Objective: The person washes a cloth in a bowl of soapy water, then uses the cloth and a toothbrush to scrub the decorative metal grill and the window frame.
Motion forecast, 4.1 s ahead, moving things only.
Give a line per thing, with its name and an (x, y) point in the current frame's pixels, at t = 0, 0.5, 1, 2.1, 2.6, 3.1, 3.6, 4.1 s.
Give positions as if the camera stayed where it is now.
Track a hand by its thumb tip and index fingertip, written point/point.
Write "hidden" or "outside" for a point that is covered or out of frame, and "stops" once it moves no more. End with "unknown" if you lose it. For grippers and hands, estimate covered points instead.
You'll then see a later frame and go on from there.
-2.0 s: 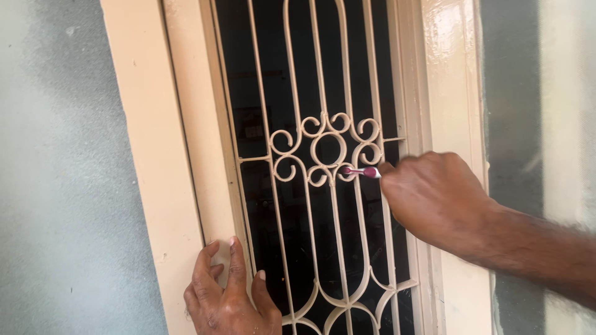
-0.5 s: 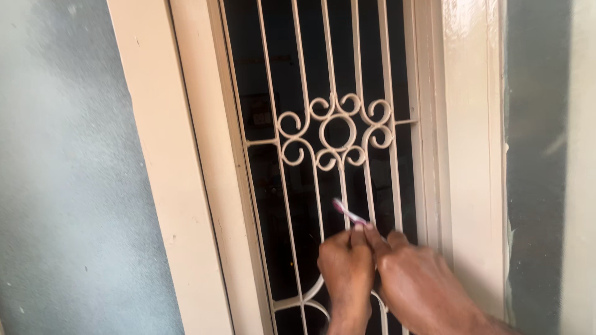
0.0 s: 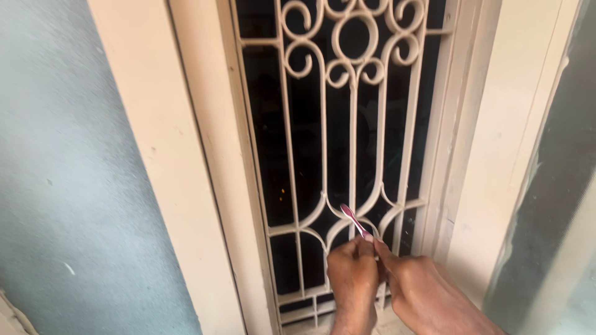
pink and white toothbrush: (366, 235) (361, 241) (360, 241) (362, 240) (340, 258) (340, 299) outside outside
left hand: (365, 239)/(380, 248) (361, 244)/(367, 240) (362, 245)/(368, 241) (367, 249)/(373, 252) (352, 261)/(349, 262) (355, 295)/(344, 299) outside outside
right hand: (410, 280)/(386, 244) (385, 286)/(373, 259) (387, 288)/(373, 263) (394, 295)/(384, 268) (372, 298)/(359, 269) outside/(362, 310) outside outside

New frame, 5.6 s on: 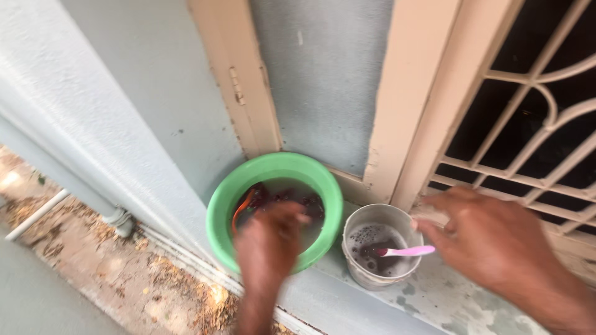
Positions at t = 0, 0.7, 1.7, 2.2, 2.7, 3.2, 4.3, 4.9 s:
maroon cloth with orange and green trim: (270, 200) (269, 197) (275, 170) (259, 173) (261, 150) (269, 206) (251, 160) (268, 183)
left hand: (301, 221)/(302, 214) (270, 167)/(260, 169) (256, 202)/(254, 197) (220, 158)/(221, 158) (217, 105)/(211, 113) (263, 217)/(259, 210) (240, 156)/(231, 146) (244, 184)/(256, 153)
right hand: (414, 229)/(425, 210) (338, 197)/(331, 181) (273, 125)/(266, 129) (285, 145)/(294, 142) (276, 126)/(299, 116) (295, 225)/(292, 219) (288, 159)/(278, 172) (281, 173)/(259, 167)

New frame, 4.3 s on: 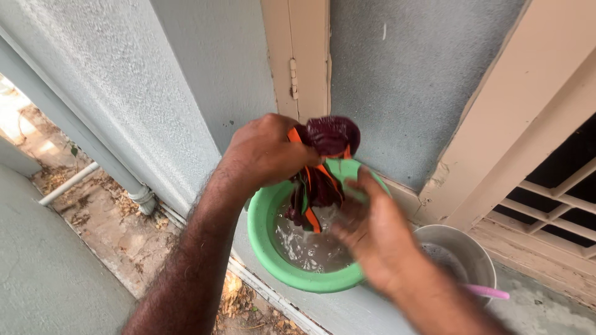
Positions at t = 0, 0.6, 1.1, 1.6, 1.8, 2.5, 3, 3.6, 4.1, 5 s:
maroon cloth with orange and green trim: (321, 167) (329, 191) (312, 182) (315, 167) hidden hidden hidden hidden hidden (507, 114)
left hand: (312, 162)/(299, 149) (306, 191)/(319, 157) (334, 167)/(315, 167) (328, 153)/(323, 172) (323, 149)/(319, 172) (307, 137)/(307, 158) (318, 125)/(324, 135) (310, 130)/(316, 154) (299, 134)/(310, 148) (476, 55)/(425, 95)
right hand: (363, 170)/(344, 182) (345, 182)/(319, 173) (321, 167)/(290, 170) (332, 155)/(300, 168) (328, 151)/(302, 164) (320, 136)/(294, 153) (333, 136)/(300, 144) (320, 130)/(292, 149) (310, 135)/(292, 156) (577, 107)/(548, 112)

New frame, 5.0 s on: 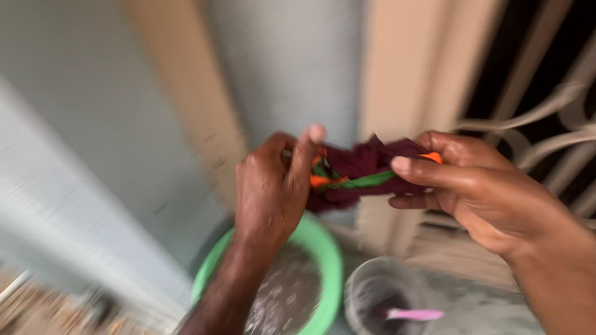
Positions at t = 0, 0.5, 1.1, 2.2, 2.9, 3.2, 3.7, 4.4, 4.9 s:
maroon cloth with orange and green trim: (359, 174) outside outside outside (595, 82) outside (595, 106) (593, 150) outside
left hand: (316, 140)/(302, 167) (528, 127)/(501, 145) outside/(593, 24) outside (562, 83)/(539, 93) (559, 102)/(541, 117) (564, 116)/(551, 115) (559, 110)/(537, 107) outside
right hand: (395, 163)/(389, 163) outside outside outside (522, 121)/outside (560, 129)/outside (573, 183)/outside outside outside

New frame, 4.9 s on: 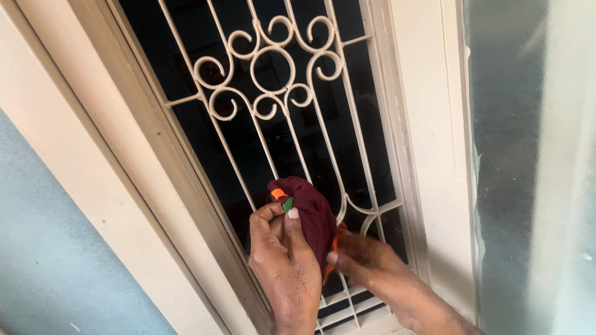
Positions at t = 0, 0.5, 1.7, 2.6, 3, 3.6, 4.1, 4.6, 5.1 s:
maroon cloth with orange and green trim: (312, 221) (327, 217) (324, 185) (345, 224) (356, 210) (346, 166) (347, 154) (370, 174) (351, 70)
left hand: (287, 213)/(285, 210) (305, 184)/(302, 181) (294, 127)/(291, 124) (315, 205)/(313, 207) (315, 188)/(314, 182) (331, 162)/(323, 153) (335, 153)/(328, 151) (360, 175)/(355, 169) (346, 78)/(344, 76)
right hand: (338, 256)/(340, 244) (336, 245)/(345, 222) (288, 147)/(284, 135) (368, 233)/(376, 194) (386, 225)/(383, 214) (349, 174)/(334, 159) (350, 157)/(349, 138) (359, 187)/(372, 166) (345, 90)/(335, 94)

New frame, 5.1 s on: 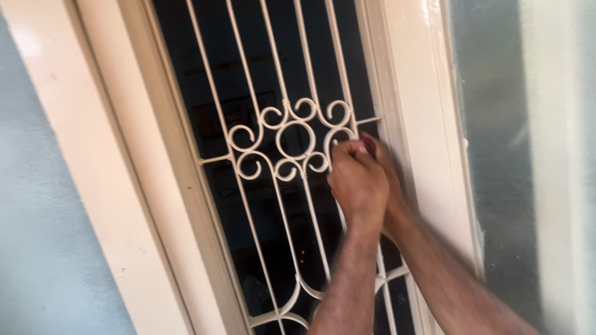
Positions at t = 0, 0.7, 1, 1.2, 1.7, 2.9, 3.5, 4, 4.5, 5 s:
maroon cloth with orange and green trim: (366, 145) (273, 146) (274, 152) (274, 151) (274, 161) (270, 263) (294, 273) (276, 293) (245, 259) (249, 249)
left hand: (362, 152)/(361, 150) (254, 151)/(252, 139) (255, 159)/(253, 150) (256, 164)/(254, 148) (251, 178)/(240, 172) (211, 187)/(202, 165) (270, 188)/(256, 158) (258, 188)/(246, 173) (225, 168)/(219, 117) (222, 177)/(233, 122)
right hand: (360, 161)/(350, 163) (284, 154)/(289, 121) (268, 175)/(283, 142) (276, 181)/(287, 150) (292, 179)/(291, 154) (259, 245)/(267, 231) (282, 269)/(286, 272) (274, 279)/(274, 285) (260, 256)/(261, 259) (253, 276)/(258, 248)

